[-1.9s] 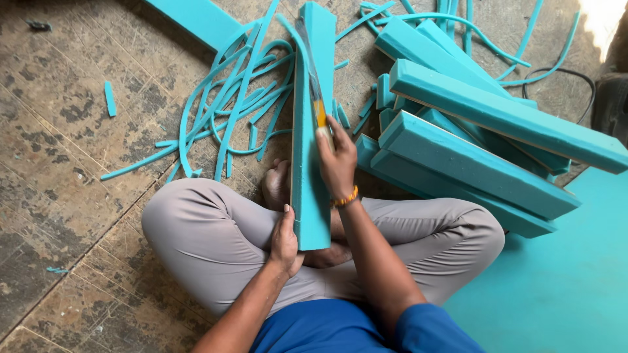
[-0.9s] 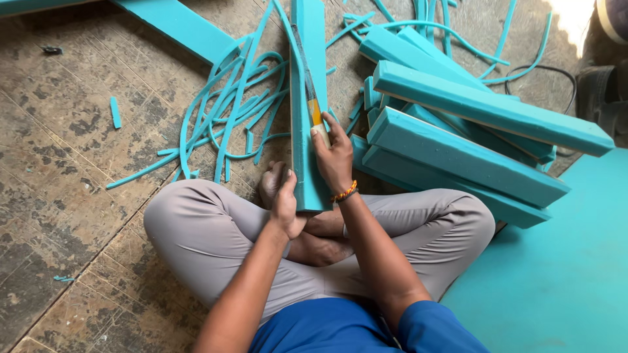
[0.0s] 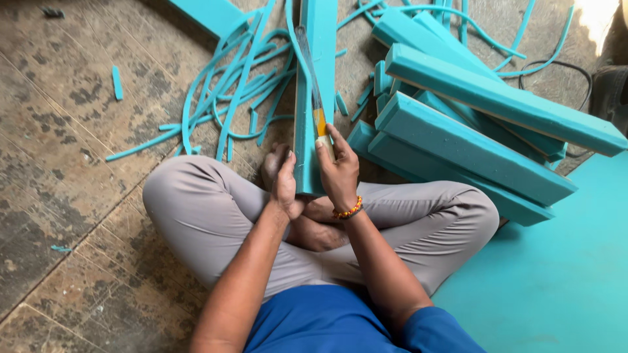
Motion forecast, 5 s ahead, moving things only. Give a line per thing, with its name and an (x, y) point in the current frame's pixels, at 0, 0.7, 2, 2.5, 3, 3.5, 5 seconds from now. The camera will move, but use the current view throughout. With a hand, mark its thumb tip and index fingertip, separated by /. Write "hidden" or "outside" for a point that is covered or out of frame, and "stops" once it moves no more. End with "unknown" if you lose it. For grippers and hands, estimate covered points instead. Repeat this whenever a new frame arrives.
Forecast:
long turquoise foam-padded block: (317, 88) (316, 84) (320, 71) (317, 69) (320, 75) (305, 65) (273, 41)
long knife with yellow handle: (318, 108) (315, 127) (319, 148) (316, 150) (316, 198) (336, 141) (181, 79)
left hand: (291, 152)/(310, 147) (290, 149)/(311, 146) (296, 132)/(317, 132) (296, 130)/(317, 131) (281, 129)/(306, 126) (238, 144)/(280, 125) (126, 46)/(171, 39)
right hand: (317, 132)/(327, 113) (316, 153)/(325, 132) (319, 180)/(329, 159) (322, 199)/(331, 178) (321, 235)/(329, 211) (339, 170)/(343, 149) (211, 136)/(215, 101)

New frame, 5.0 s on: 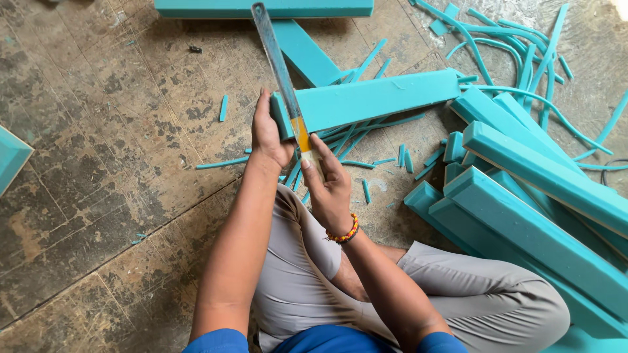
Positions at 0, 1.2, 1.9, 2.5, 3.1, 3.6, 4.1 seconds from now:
long turquoise foam-padded block: (368, 100) (359, 93) (360, 90) (304, 54) (389, 91) (415, 120) (380, 157)
long knife with yellow handle: (295, 116) (297, 132) (419, 146) (420, 167) (424, 100) (441, 141) (412, 163)
left hand: (261, 86)/(292, 87) (239, 87)/(288, 88) (306, 110)/(287, 74) (282, 76)/outside outside (361, 110)/(362, 113) (357, 178)/(368, 183)
right hand: (304, 162)/(314, 137) (309, 178)/(316, 150) (404, 190)/(421, 172) (407, 196)/(410, 183) (427, 152)/(421, 135) (418, 160)/(425, 148) (398, 179)/(401, 169)

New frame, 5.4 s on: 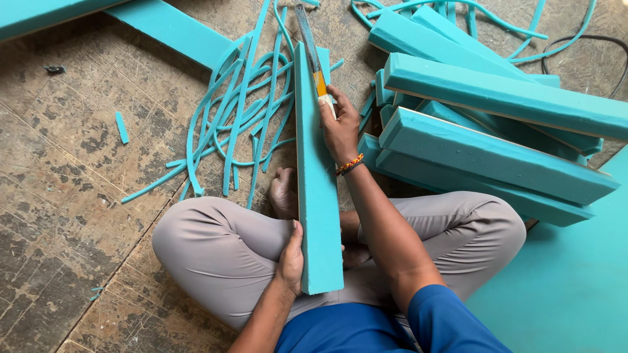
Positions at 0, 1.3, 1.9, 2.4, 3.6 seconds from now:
long turquoise foam-padded block: (317, 172) (318, 169) (319, 167) (328, 133) (323, 131)
long knife with yellow handle: (317, 72) (317, 76) (320, 103) (335, 76) (324, 93)
left hand: (294, 220)/(334, 228) (294, 219)/(326, 226) (296, 214)/(326, 225) (305, 182)/(331, 182) (304, 194)/(330, 199)
right hand: (322, 101)/(328, 85) (323, 109)/(328, 96) (323, 134)/(332, 117) (337, 105)/(345, 91) (329, 124)/(335, 110)

